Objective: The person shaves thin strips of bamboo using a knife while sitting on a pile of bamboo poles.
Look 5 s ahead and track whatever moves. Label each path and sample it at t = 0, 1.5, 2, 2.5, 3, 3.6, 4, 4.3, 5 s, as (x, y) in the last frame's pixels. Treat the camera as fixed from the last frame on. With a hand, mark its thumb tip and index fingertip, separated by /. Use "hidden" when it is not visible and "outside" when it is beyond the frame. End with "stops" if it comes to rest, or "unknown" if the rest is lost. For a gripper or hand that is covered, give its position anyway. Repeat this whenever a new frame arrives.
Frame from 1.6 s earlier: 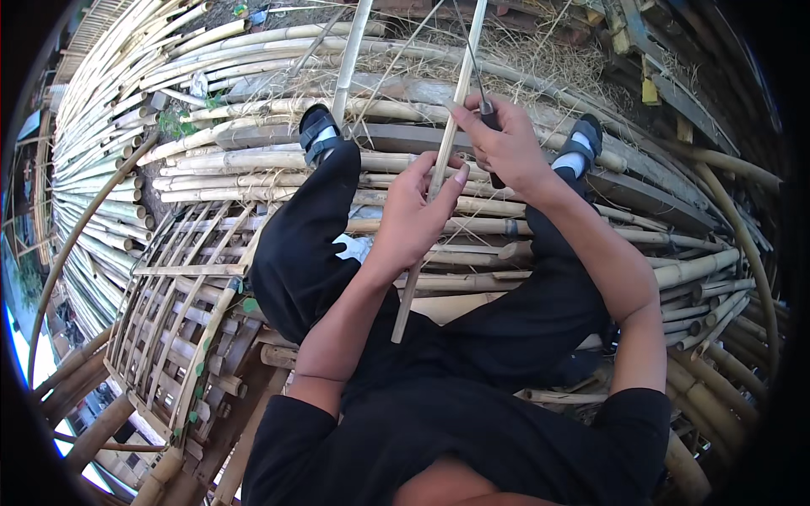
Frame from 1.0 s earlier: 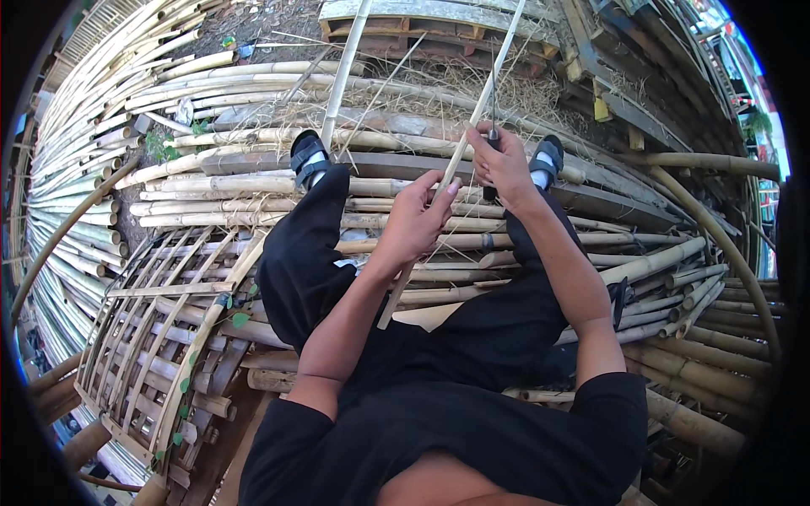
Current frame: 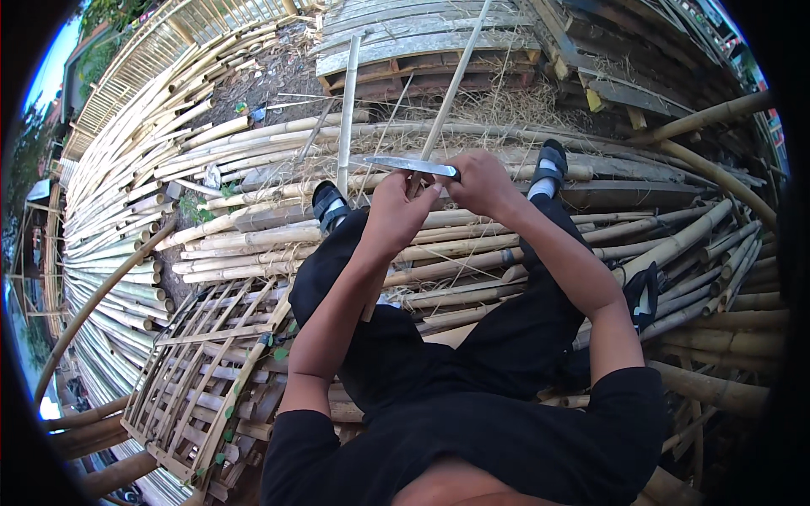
long thin bamboo strip: (428, 149) (423, 137) (448, 134) (436, 180) (408, 173) (426, 185) (422, 191) (409, 207) (405, 215)
knife with black handle: (428, 167) (460, 120) (460, 118) (471, 122) (459, 115) (443, 137) (447, 121) (448, 119) (459, 129)
left hand: (438, 187)/(429, 184) (421, 162)/(432, 174) (434, 174)/(442, 189) (420, 225)/(424, 243) (394, 236)/(404, 248) (409, 254)/(413, 270) (398, 282)/(402, 297) (393, 297)/(397, 314) (381, 320)/(384, 335)
right hand: (446, 176)/(450, 178) (462, 135)/(474, 142) (468, 136)/(477, 143) (477, 136)/(482, 137) (466, 132)/(477, 142) (465, 145)/(470, 143) (464, 143)/(468, 139) (463, 138)/(467, 138) (475, 147)/(482, 144)

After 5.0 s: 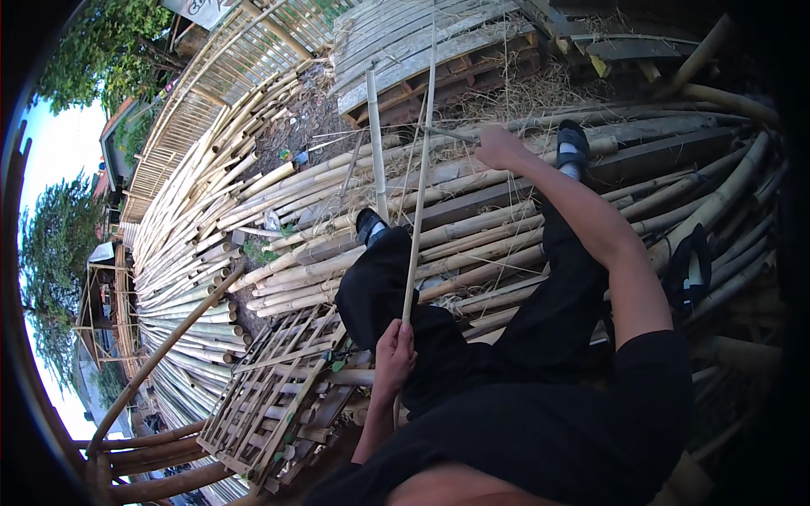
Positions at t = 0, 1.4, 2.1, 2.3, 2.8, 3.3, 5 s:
long thin bamboo strip: (418, 228) (425, 243) (420, 241) (432, 239) (418, 213) (378, 202) (420, 227)
knife with black handle: (461, 137) (453, 152) (457, 127) (457, 122) (435, 163) (473, 140) (438, 183)
left hand: (408, 324)/(412, 337) (412, 333)/(414, 348) (409, 338)/(413, 351) (418, 338)/(425, 343) (421, 228)/(429, 227) (379, 182)/(388, 182) (441, 202)/(432, 198)
right hand: (479, 150)/(487, 145) (471, 161)/(476, 156) (442, 142)/(439, 153) (434, 141)/(440, 153) (413, 184)/(423, 197) (477, 154)/(492, 161) (453, 189)/(462, 183)

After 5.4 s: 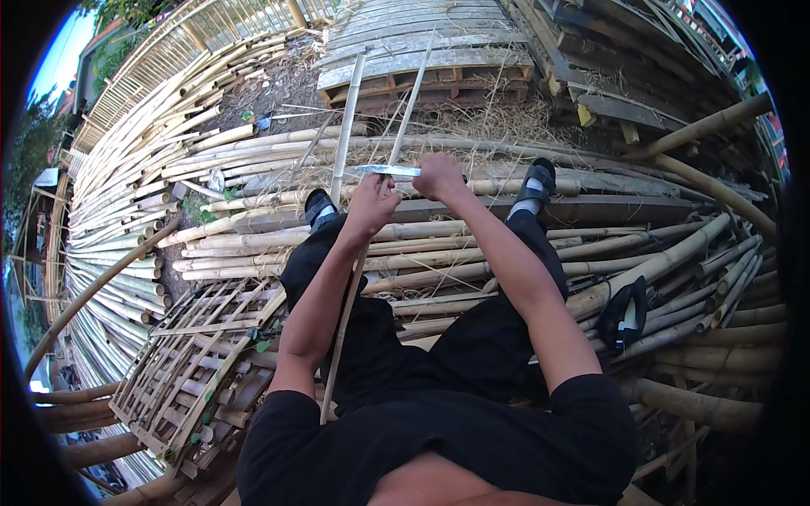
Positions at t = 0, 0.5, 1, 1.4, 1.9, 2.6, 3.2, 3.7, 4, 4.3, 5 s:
long thin bamboo strip: (372, 221) (374, 224) (374, 227) (382, 239) (379, 248) (380, 248) (381, 256) (339, 249) (352, 227) (386, 198) (374, 209)
knife with black handle: (401, 171) (446, 140) (414, 164) (423, 164) (429, 157) (403, 180) (476, 128) (467, 136) (454, 156) (474, 194) (447, 190)
left hand: (398, 195)/(390, 188) (403, 207)/(395, 204) (388, 194)/(395, 202) (387, 236)/(393, 242) (372, 282)/(380, 286) (371, 292)/(376, 299) (365, 312)/(370, 318) (340, 289)/(350, 280) (359, 232)/(368, 219) (403, 175)/(405, 157) (381, 197)/(393, 186)
right hand: (419, 176)/(425, 174) (462, 156)/(467, 154) (431, 172)/(437, 172) (440, 172)/(447, 169) (447, 172)/(451, 170) (423, 187)/(427, 185) (476, 149)/(481, 152) (468, 154)/(478, 159) (456, 169)/(470, 178) (475, 203)/(488, 211) (443, 200)/(459, 209)

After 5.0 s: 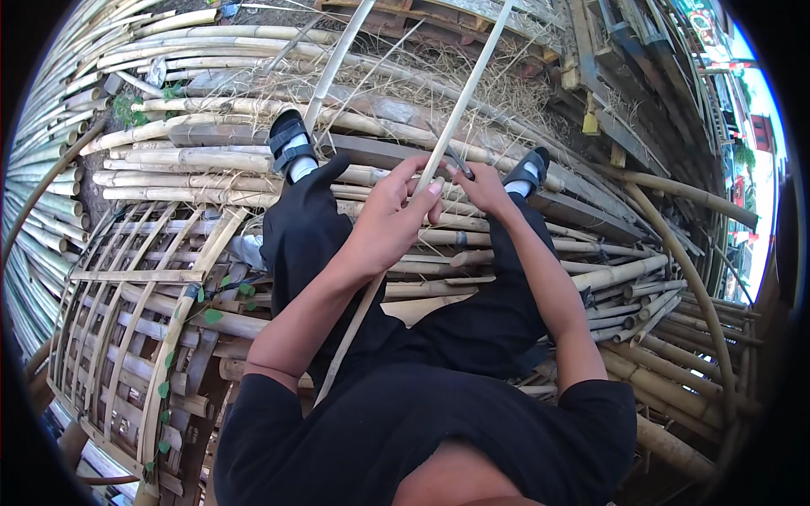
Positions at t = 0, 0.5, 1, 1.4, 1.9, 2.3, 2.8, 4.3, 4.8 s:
long thin bamboo strip: (419, 192) (426, 186) (382, 144) (390, 127) (403, 130) (410, 140) (406, 141) (418, 148) (419, 155)
knife with black handle: (457, 159) (458, 134) (448, 101) (458, 82) (461, 78) (446, 90) (433, 93) (511, 61) (528, 67)
left hand: (440, 186)/(446, 168) (435, 194)/(439, 193) (397, 144)/(401, 136) (406, 112)/(415, 103) (431, 102)/(439, 103) (432, 113)/(446, 109) (427, 109)/(436, 110) (411, 165)/(414, 172) (392, 194)/(392, 204)
right hand: (452, 170)/(462, 182) (445, 141)/(451, 155) (427, 89)/(428, 109) (439, 80)/(438, 105) (462, 96)/(466, 110) (460, 111)/(463, 113) (448, 108)/(457, 112) (516, 82)/(521, 85) (530, 91)/(534, 94)

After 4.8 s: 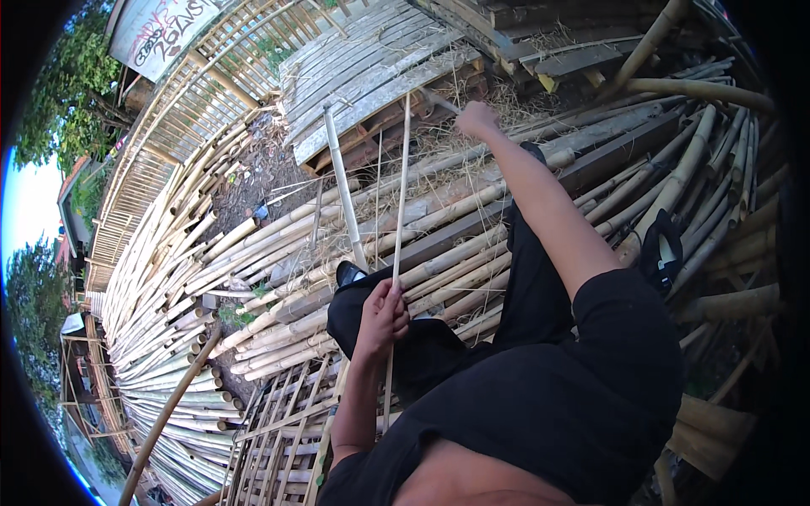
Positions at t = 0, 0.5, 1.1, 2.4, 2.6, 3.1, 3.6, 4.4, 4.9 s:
long thin bamboo strip: (397, 250) (381, 260) (373, 261) (327, 214) (285, 168) (274, 161) (337, 171) (362, 170) (383, 169)
knife with black handle: (447, 105) (446, 119) (400, 144) (449, 138) (425, 149) (414, 162) (409, 172) (412, 158) (420, 149)
left hand: (397, 286)/(404, 291) (387, 300)/(396, 294) (378, 275)/(378, 261) (365, 185)/(375, 180) (313, 163)/(329, 157) (284, 160)/(300, 158) (322, 160)/(342, 157) (361, 158)/(359, 156) (393, 173)/(378, 154)
right hand: (465, 119)/(473, 116) (453, 137)/(464, 141) (376, 148)/(396, 165) (427, 118)/(422, 132) (408, 140)/(407, 161) (392, 166)/(402, 182) (391, 178)/(400, 193) (401, 165)/(407, 175) (406, 154)/(413, 166)

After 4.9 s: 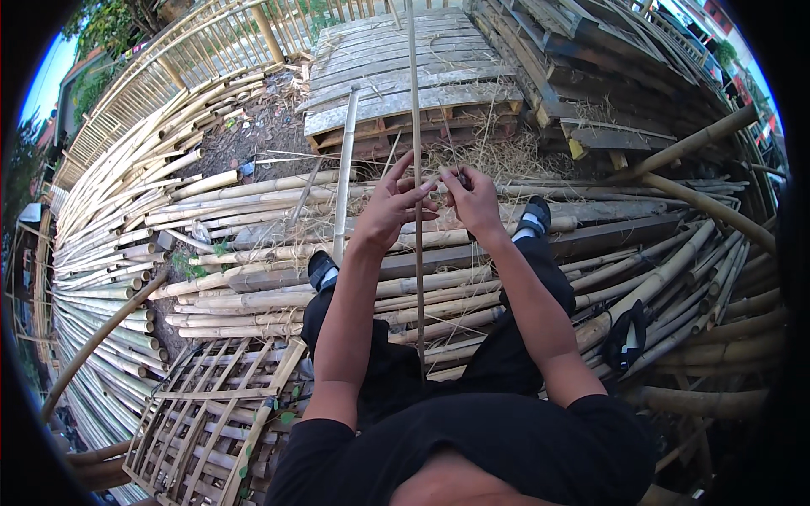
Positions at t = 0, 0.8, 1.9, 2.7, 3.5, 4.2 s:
long thin bamboo strip: (418, 177) (415, 174) (403, 210) (400, 198) (407, 214) (428, 215)
knife with black handle: (459, 172) (466, 136) (423, 176) (427, 159) (522, 120) (463, 157)
left hand: (430, 186)/(414, 159) (422, 168)/(428, 149) (419, 192)/(426, 192) (407, 182)/(418, 190) (414, 211)/(419, 223) (434, 203)/(440, 215)
right hand: (445, 171)/(445, 185) (464, 153)/(471, 162) (436, 185)/(443, 185) (441, 169)/(448, 177) (517, 126)/(508, 147) (442, 154)/(443, 173)

